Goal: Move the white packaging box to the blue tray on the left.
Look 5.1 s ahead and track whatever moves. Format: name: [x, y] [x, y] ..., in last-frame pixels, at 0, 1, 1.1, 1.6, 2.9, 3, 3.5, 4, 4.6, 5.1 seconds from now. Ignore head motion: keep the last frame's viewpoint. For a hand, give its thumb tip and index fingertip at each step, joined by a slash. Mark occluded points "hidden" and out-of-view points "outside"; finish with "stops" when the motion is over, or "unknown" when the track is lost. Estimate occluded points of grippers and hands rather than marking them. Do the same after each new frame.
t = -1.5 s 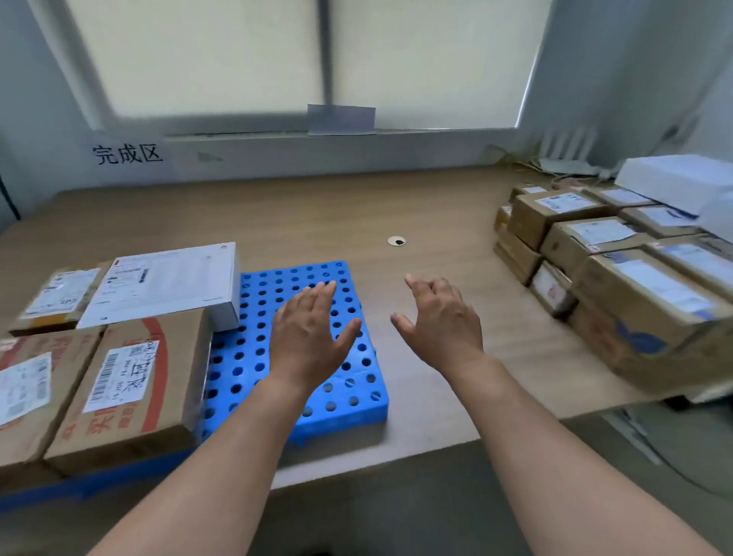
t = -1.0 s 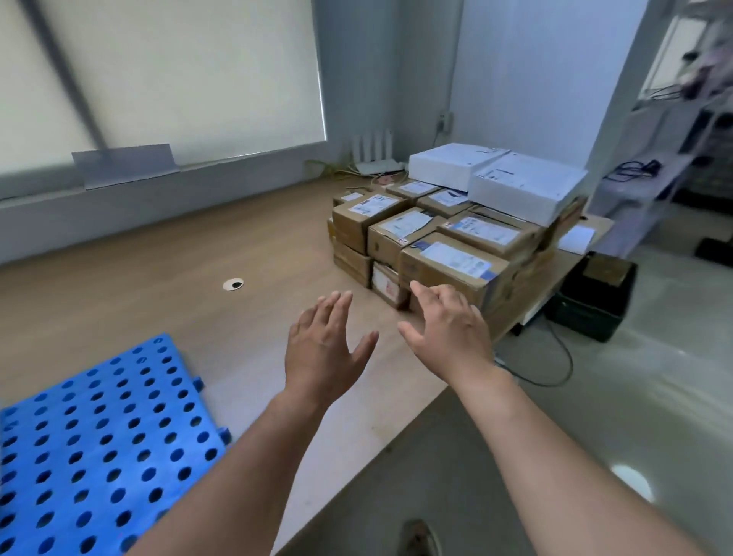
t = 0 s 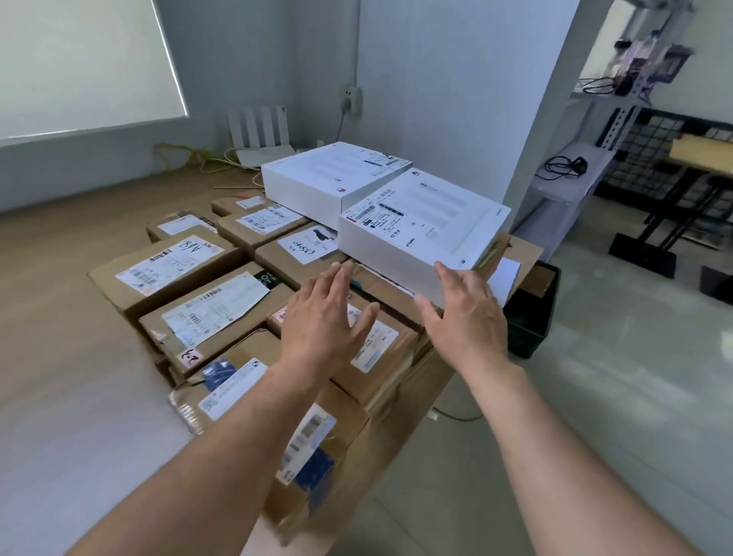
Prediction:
white Huawei router box: [423, 226] [442, 224] [442, 224] [430, 200] outside outside hidden hidden hidden hidden
left hand: [377, 296]/[349, 249] [447, 245]/[405, 235] [440, 245]/[406, 230] [401, 259]/[372, 219] unknown
right hand: [421, 289]/[441, 255] [486, 206]/[482, 206] [486, 209]/[482, 210] [487, 205]/[470, 193] outside outside outside outside unknown

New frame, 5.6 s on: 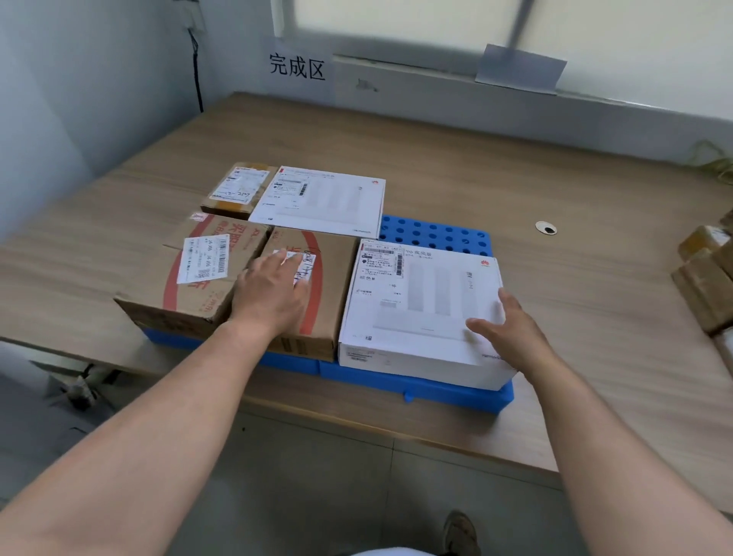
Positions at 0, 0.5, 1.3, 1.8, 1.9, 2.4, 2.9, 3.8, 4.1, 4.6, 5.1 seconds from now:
left hand: [303, 274]/[296, 246] [276, 288]/[250, 258] [286, 288]/[258, 254] [485, 296]/[452, 267] [544, 313]/[501, 285] outside outside outside outside outside outside
right hand: [469, 317]/[502, 288] [463, 322]/[496, 291] [467, 320]/[500, 293] [583, 315]/[588, 287] [628, 326]/[628, 297] outside outside outside outside outside outside

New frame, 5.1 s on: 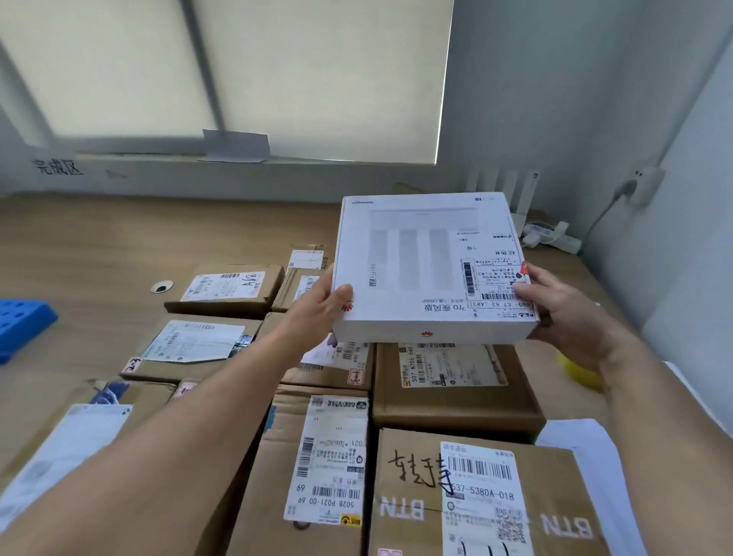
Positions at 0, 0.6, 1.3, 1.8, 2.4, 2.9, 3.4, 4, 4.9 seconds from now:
white Huawei router box: [431, 264] [311, 216] [49, 232] outside [39, 244] [41, 273] [50, 305] stops
left hand: [349, 282]/[356, 267] [154, 255]/[162, 231] outside outside outside outside outside outside outside
right hand: [510, 287]/[506, 262] [355, 274]/[374, 226] outside/[37, 245] outside outside/[4, 242] outside outside outside outside

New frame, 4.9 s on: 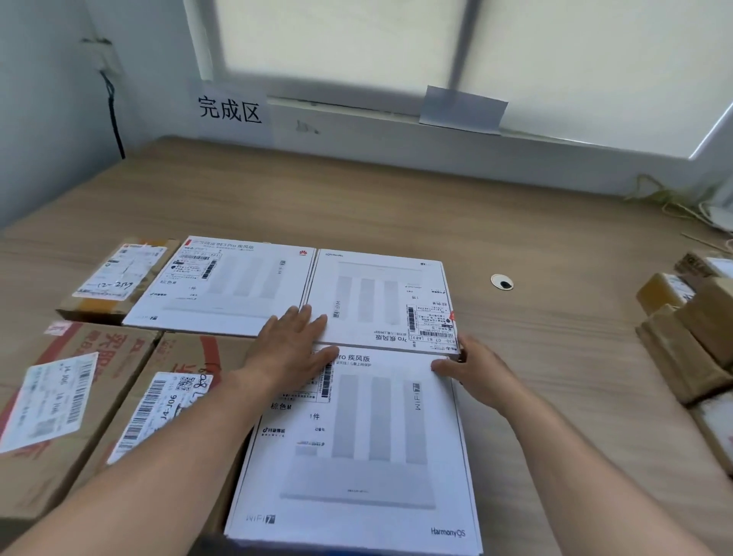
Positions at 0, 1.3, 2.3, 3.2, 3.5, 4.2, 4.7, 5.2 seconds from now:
white Huawei router box: [383, 302] [350, 281] stops
cardboard box with blue tape: outside outside outside outside outside outside [695, 391] [547, 340]
left hand: [335, 344]/[324, 309] [674, 433]/[590, 378] outside outside outside outside outside [578, 496]/[516, 409]
right hand: [433, 365]/[430, 348] [709, 418]/[699, 379] outside outside outside outside outside outside

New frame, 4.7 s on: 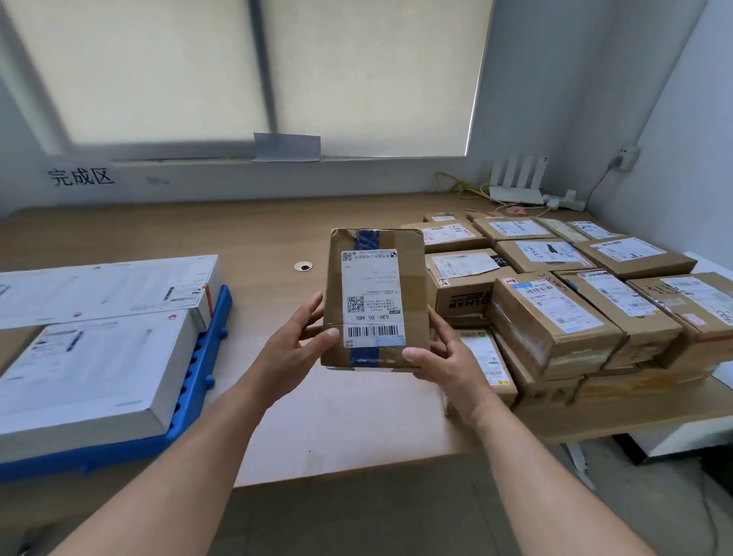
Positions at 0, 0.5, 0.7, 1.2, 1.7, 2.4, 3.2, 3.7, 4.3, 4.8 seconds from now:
cardboard box with blue tape: [376, 298] [245, 287] [194, 292] [88, 300] [44, 286] [66, 287] [72, 293] [87, 298] [74, 297] [36, 292]
left hand: [336, 328]/[323, 289] [128, 329]/[111, 297] [43, 348]/[19, 313] outside outside outside outside outside outside outside
right hand: [403, 353]/[418, 304] [209, 343]/[250, 292] [130, 353]/[181, 299] outside/[43, 302] outside outside outside outside outside outside

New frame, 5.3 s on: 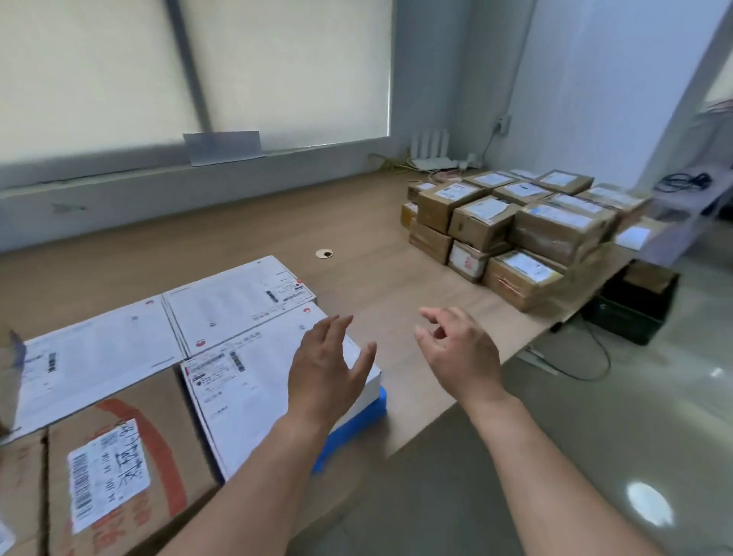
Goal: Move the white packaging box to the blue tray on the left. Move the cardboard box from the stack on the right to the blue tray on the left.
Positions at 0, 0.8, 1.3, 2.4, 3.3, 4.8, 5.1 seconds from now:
cardboard box with 1-4 sticker: [555, 229] [555, 229] [555, 229] [559, 232] [537, 214] [237, 282] [196, 288]
left hand: [370, 339]/[349, 310] [538, 249]/[514, 228] [549, 228]/[523, 213] [581, 224]/[557, 219] [556, 217]/[523, 207] [212, 331]/[150, 326] [154, 336]/[96, 329]
right hand: [418, 327]/[419, 308] [567, 256]/[571, 246] [585, 235]/[588, 228] [594, 222]/[575, 231] [593, 224]/[563, 204] [298, 282]/[262, 264] [247, 285]/[221, 268]

